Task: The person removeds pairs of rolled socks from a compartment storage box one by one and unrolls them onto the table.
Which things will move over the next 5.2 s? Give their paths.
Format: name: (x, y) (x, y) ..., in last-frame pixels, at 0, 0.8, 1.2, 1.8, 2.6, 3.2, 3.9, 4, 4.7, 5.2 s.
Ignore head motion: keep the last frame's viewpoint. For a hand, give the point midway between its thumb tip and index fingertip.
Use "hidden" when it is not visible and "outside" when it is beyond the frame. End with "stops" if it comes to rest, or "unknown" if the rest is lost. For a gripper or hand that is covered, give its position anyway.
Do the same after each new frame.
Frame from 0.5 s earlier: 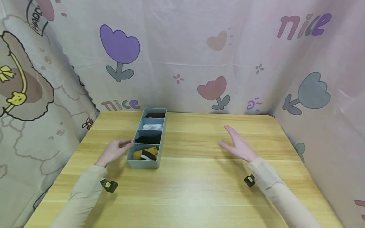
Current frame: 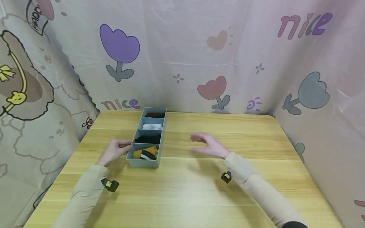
blue compartment storage box: (148, 138) (154, 139) (155, 138) (155, 138) (155, 139) (153, 138) (146, 140) (145, 140) (140, 141) (140, 140)
mustard sock with striped cuff: (145, 153) (145, 153) (150, 156) (149, 157) (148, 156) (157, 149) (185, 155) (187, 155) stops
left hand: (128, 146) (134, 149) (134, 151) (134, 151) (134, 152) (130, 150) (121, 149) (120, 149) (115, 151) (137, 143)
right hand: (187, 144) (151, 152) (144, 156) (141, 157) (141, 159) (148, 148) (176, 151) (178, 153) (182, 152) (182, 154)

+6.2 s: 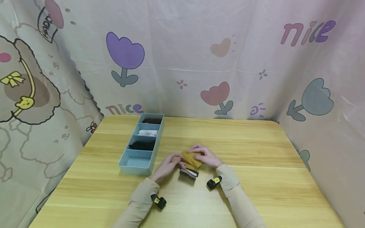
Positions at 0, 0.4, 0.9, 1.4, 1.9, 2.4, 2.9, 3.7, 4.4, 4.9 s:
mustard sock with striped cuff: (191, 161) (191, 164) (193, 162) (193, 162) (193, 161) (193, 160) (195, 159) (194, 157) stops
left hand: (178, 160) (181, 169) (182, 172) (183, 171) (185, 172) stops
right hand: (187, 156) (189, 155) (190, 158) (191, 153) (190, 151) (190, 146) (188, 147) (189, 139) (190, 137) (192, 133)

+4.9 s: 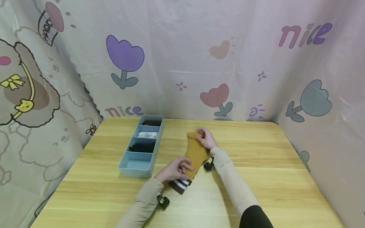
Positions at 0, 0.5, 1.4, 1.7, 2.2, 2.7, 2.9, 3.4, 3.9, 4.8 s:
mustard sock with striped cuff: (196, 156) (196, 157) (196, 157) (198, 159) (199, 162) (196, 157) (196, 154) (195, 151) (195, 150) (188, 151)
left hand: (186, 173) (186, 174) (185, 177) (183, 178) (181, 176) (178, 160) (178, 153) (181, 147) (182, 145) (175, 139)
right hand: (192, 135) (192, 136) (197, 134) (200, 134) (206, 141) (215, 145) (217, 148) (218, 153) (217, 161) (201, 170)

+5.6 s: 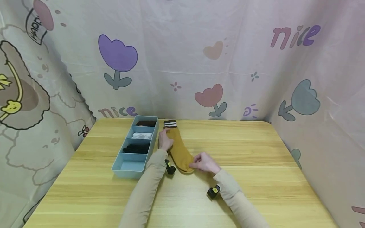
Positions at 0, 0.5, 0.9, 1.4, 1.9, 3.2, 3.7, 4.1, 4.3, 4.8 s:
mustard sock with striped cuff: (179, 149) (179, 145) (181, 144) (189, 138) (197, 136) (198, 140) stops
left hand: (166, 136) (164, 135) (165, 132) (173, 126) (184, 125) (186, 137) (188, 136) (187, 138) stops
right hand: (188, 169) (193, 161) (194, 156) (206, 146) (216, 144) (206, 154) (206, 155) (206, 154) (206, 154) (208, 152)

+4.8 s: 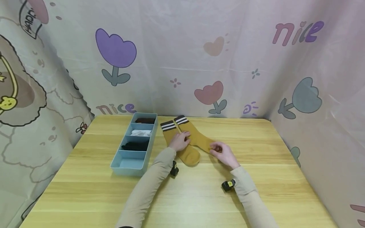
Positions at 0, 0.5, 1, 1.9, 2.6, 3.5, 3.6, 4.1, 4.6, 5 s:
left hand: (187, 137) (181, 132) (167, 129) (117, 140) (115, 149) stops
right hand: (207, 150) (206, 144) (194, 143) (167, 142) (148, 142) (125, 145) (125, 146) (126, 148) (126, 149) (124, 143)

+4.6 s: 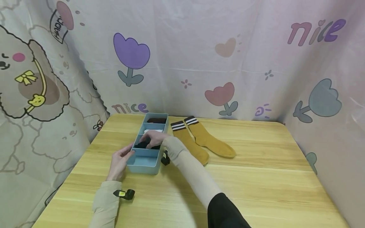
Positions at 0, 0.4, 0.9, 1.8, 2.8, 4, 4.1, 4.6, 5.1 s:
pair of black socks: (145, 144) (144, 142) (155, 144) (205, 169) (232, 172) (238, 170) (238, 170) (243, 173) (243, 174)
left hand: (129, 147) (128, 147) (128, 147) (164, 149) (224, 173) (227, 170) (227, 171) (231, 180) (228, 182)
right hand: (138, 146) (136, 141) (147, 141) (200, 166) (228, 170) (241, 169) (241, 169) (246, 164) (247, 163)

